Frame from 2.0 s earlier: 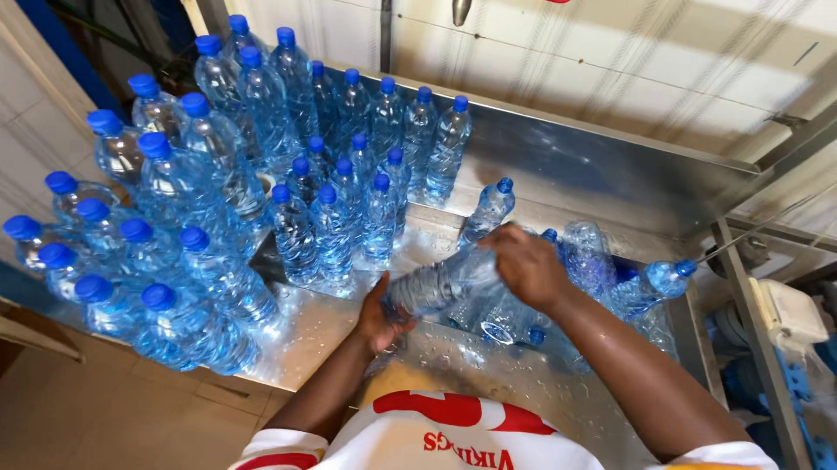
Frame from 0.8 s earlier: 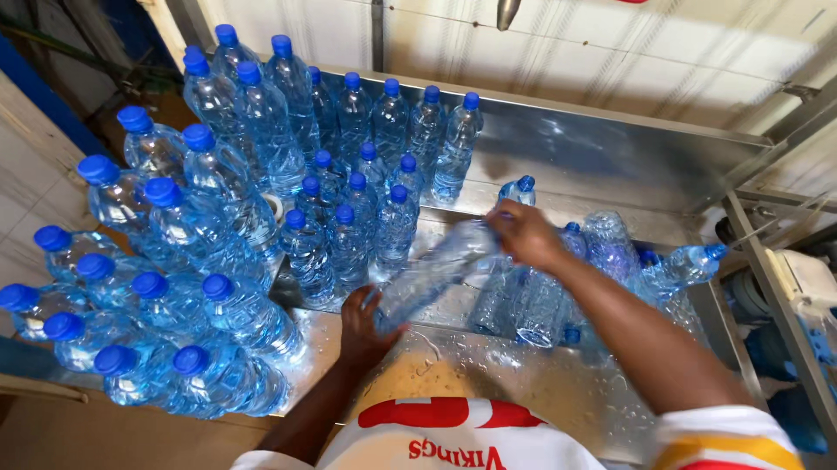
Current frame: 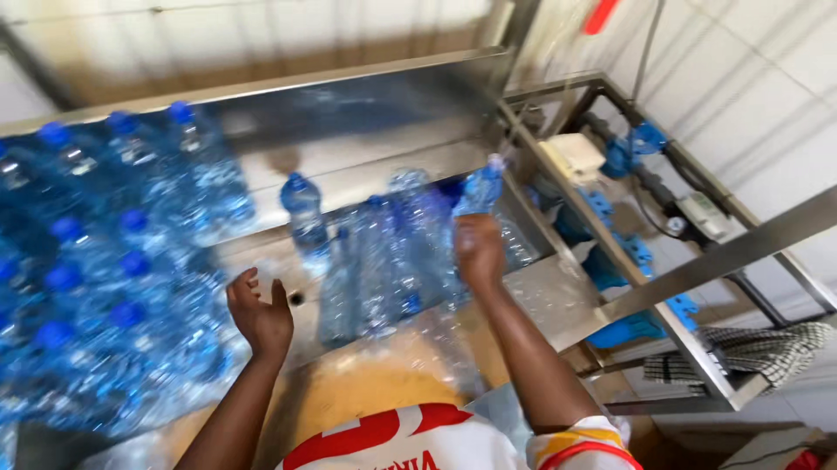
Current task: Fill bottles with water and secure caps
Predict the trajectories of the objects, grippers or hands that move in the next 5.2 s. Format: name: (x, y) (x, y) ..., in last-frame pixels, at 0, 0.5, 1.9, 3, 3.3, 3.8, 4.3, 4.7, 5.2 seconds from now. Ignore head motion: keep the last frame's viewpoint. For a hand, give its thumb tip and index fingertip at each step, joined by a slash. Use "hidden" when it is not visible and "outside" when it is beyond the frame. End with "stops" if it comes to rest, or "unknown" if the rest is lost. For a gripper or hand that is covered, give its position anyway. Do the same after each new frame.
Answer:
clear blue plastic bottle: (477, 196) (474, 183) (377, 197) (262, 375) (261, 377) (263, 390) (286, 341) (287, 364) (262, 343)
clear blue plastic bottle: hidden (480, 211) (459, 211) (474, 199) stops
blue bottle cap: hidden hidden hidden hidden hidden (224, 376) (363, 294) (347, 320) (327, 287)
left hand: (283, 280)/(255, 267) (487, 208)/(445, 154) (397, 204)/(322, 178) (283, 372)/(194, 362) (294, 371)/(222, 341) (301, 396)/(255, 344) (166, 391)/(185, 352) (205, 372)/(229, 375) (174, 370)/(215, 378)
right hand: (449, 233)/(441, 225) (475, 236)/(501, 212) (464, 242)/(474, 203) (514, 193)/(513, 192) (263, 351)/(232, 329) (243, 363)/(236, 358) (351, 249)/(345, 257) (349, 320)/(351, 287) (344, 295)/(343, 267)

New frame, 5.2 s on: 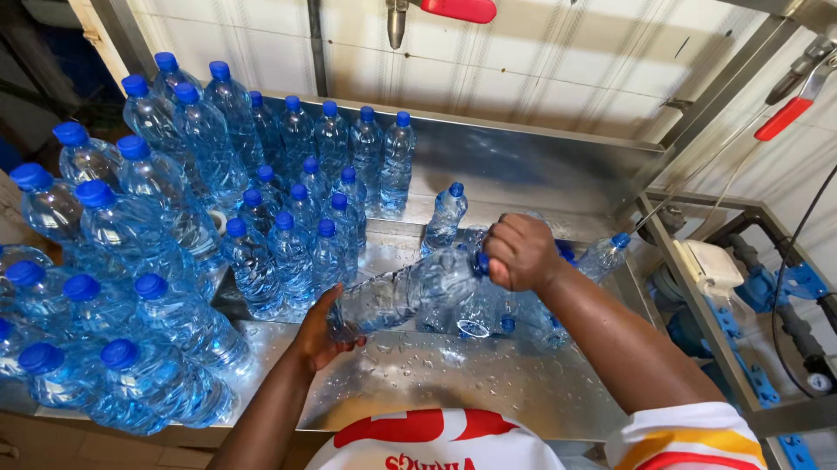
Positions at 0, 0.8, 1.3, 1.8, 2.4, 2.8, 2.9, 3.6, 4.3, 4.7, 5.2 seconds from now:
clear blue plastic bottle: (445, 218) (445, 218) (445, 218) (445, 218) (444, 223) (424, 220) (420, 220) (414, 317) (383, 343) (416, 308) (411, 311)
clear blue plastic bottle: (405, 292) (390, 237) (378, 217) stops
blue bottle cap: hidden hidden hidden hidden hidden (585, 333) (597, 330) (431, 279) (467, 279) (484, 279) hidden
blue bottle cap: (481, 264) (394, 205) (380, 183) stops
left hand: (342, 284)/(357, 306) (379, 338)/(364, 309) (397, 278)/(382, 264) (433, 238)/(405, 218) (457, 232)/(419, 196) (441, 224)/(404, 205) (438, 224)/(402, 205) (440, 324)/(406, 284) (355, 320)/(368, 306) (365, 344)/(353, 302) (338, 306)/(344, 304)
right hand: (487, 278)/(488, 261) (384, 214)/(395, 203) (410, 221)/(429, 188) (625, 310)/(615, 297) (572, 278)/(570, 286) (586, 330)/(577, 328) (590, 331)/(577, 325) (423, 276)/(430, 258) (405, 313)/(394, 312) (489, 268)/(480, 264) (491, 263)/(480, 273)

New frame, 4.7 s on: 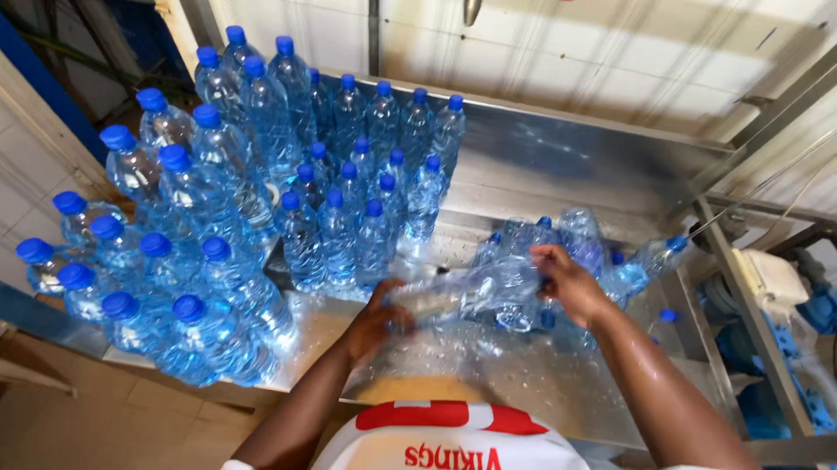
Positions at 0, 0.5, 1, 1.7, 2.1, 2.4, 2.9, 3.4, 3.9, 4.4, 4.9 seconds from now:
clear blue plastic bottle: (464, 291) (458, 294) (461, 276) (420, 232) stops
clear blue plastic bottle: (646, 266) (646, 266) (646, 266) (646, 266) (646, 266) (646, 266) (646, 266) (646, 266) (646, 266) (644, 275) (626, 273)
clear blue plastic bottle: hidden hidden hidden hidden hidden (472, 285) (472, 285) (493, 281) (548, 261) (730, 332) (646, 292)
blue bottle cap: hidden hidden hidden hidden hidden hidden (638, 350) (625, 353) (581, 379) stops
blue bottle cap: (539, 268) hidden hidden (428, 199) (422, 196) stops
left hand: (412, 321)/(401, 280) (388, 283)/(393, 282) (425, 302)/(402, 267) (425, 303)/(427, 280) (449, 292)/(452, 272) (470, 272)/(469, 256) (489, 257)/(483, 247) (535, 291)/(491, 262) (544, 302)/(525, 260) (648, 310)/(635, 265) (639, 291)/(616, 237)
right hand: (542, 258)/(533, 253) (543, 253)/(530, 263) (549, 224)/(547, 258) (416, 208)/(427, 196) (478, 244)/(483, 249) (632, 325)/(639, 323) (627, 348)/(623, 347) (622, 364)/(616, 361) (588, 349)/(585, 347) (692, 329)/(748, 328) (628, 302)/(664, 298)

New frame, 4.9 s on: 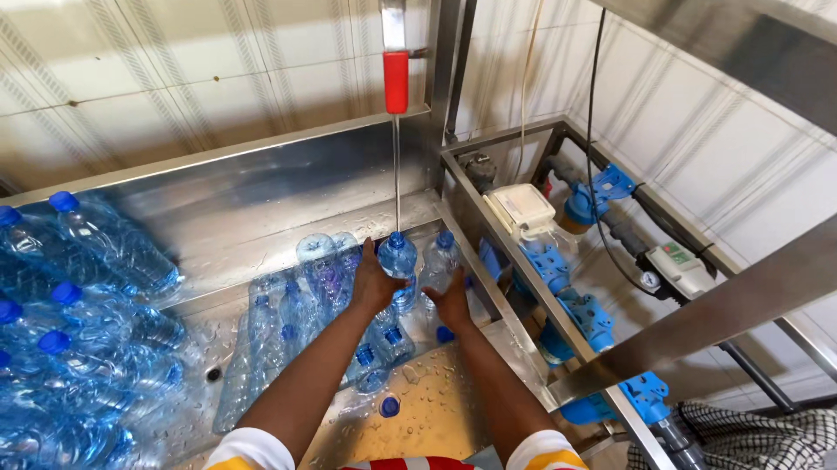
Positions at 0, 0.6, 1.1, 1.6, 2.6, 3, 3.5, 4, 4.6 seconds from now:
clear blue plastic bottle: (399, 268) (396, 272) (396, 272) (396, 273) (206, 312) (102, 431) outside outside outside
clear blue plastic bottle: (441, 265) (437, 268) (437, 268) (435, 269) (397, 273) stops
blue bottle cap: (445, 334) (445, 334) (445, 334) (445, 334) (446, 341) (446, 344) (437, 334) outside hidden
left hand: (409, 285)/(367, 241) (402, 288)/(381, 243) (415, 286)/(375, 242) (410, 278)/(378, 245) (213, 307)/(168, 282) (110, 428)/(40, 434) outside outside/(102, 440) (124, 466)/(146, 469)
right hand: (421, 289)/(454, 265) (418, 295)/(447, 269) (419, 295)/(445, 270) (418, 297)/(445, 270) (387, 302)/(407, 262) (435, 339)/(447, 322) (447, 325)/(430, 323) outside outside

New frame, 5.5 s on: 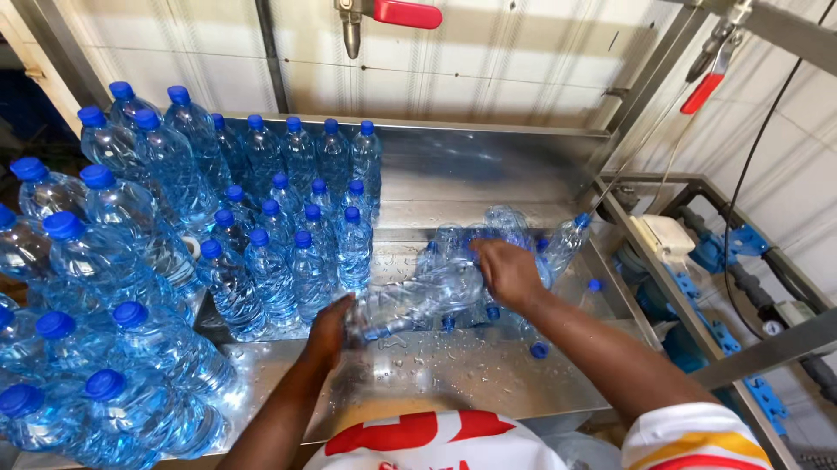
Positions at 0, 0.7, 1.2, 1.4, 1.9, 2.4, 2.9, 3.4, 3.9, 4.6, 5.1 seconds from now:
clear blue plastic bottle: (416, 299) (413, 306) (417, 291) (413, 279) (404, 299) (348, 284) (355, 263) stops
clear blue plastic bottle: hidden hidden hidden hidden hidden hidden hidden (522, 286) (522, 286) (521, 277) (633, 278)
blue bottle cap: hidden (481, 272) (474, 249) (481, 257) (453, 247) (348, 247) (345, 229) stops
left hand: (356, 299)/(362, 309) (352, 298)/(362, 312) (360, 298)/(367, 313) (344, 285)/(342, 278) (364, 375)/(384, 367) (351, 348)/(359, 343) (329, 337)/(345, 326) (406, 332)/(409, 328) (431, 296)/(393, 289) (427, 296)/(394, 297) (426, 302)/(389, 305)
right hand: (477, 266)/(478, 262) (478, 286)/(477, 273) (491, 246)/(467, 244) (489, 247)/(473, 246) (435, 236)/(440, 257) (336, 258)/(346, 250) (363, 387)/(364, 353) (480, 387)/(476, 357) (546, 346)/(554, 333) (524, 289)/(538, 255) (660, 267)/(673, 251)

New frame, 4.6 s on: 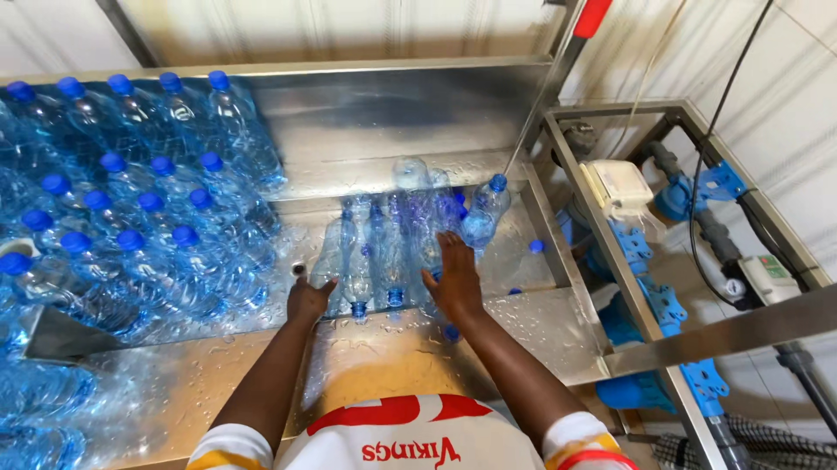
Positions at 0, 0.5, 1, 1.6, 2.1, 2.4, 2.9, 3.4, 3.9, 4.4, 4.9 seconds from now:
clear blue plastic bottle: (432, 255) (554, 253) (527, 246) (530, 246) (545, 241) stops
clear blue plastic bottle: (332, 258) (327, 254) (315, 254) (296, 239) (533, 258) (609, 276) (623, 269) (623, 269) (611, 262) (618, 275) (618, 275)
blue bottle cap: (451, 333) (451, 333) (451, 333) (451, 333) (451, 333) (451, 333) (451, 333) (437, 330) (423, 328) stops
left hand: (336, 278)/(305, 279) (337, 284)/(303, 286) (327, 283)/(293, 288) (322, 268)/(288, 276) (471, 316)/(471, 250) (463, 291)/(449, 238) (436, 353)/(442, 346) (413, 344)/(413, 342) (415, 342)/(414, 339) (421, 343)/(417, 334) (465, 242)/(449, 210)
right hand: (426, 273)/(440, 233) (576, 245)/(596, 223) (525, 218)/(555, 213) (550, 229)/(586, 221) (469, 313)/(486, 277) (552, 305)/(601, 289) (553, 312)/(601, 318) (509, 270)/(546, 261) (563, 276)/(617, 277) (532, 291)/(578, 294) (515, 272)/(546, 271)

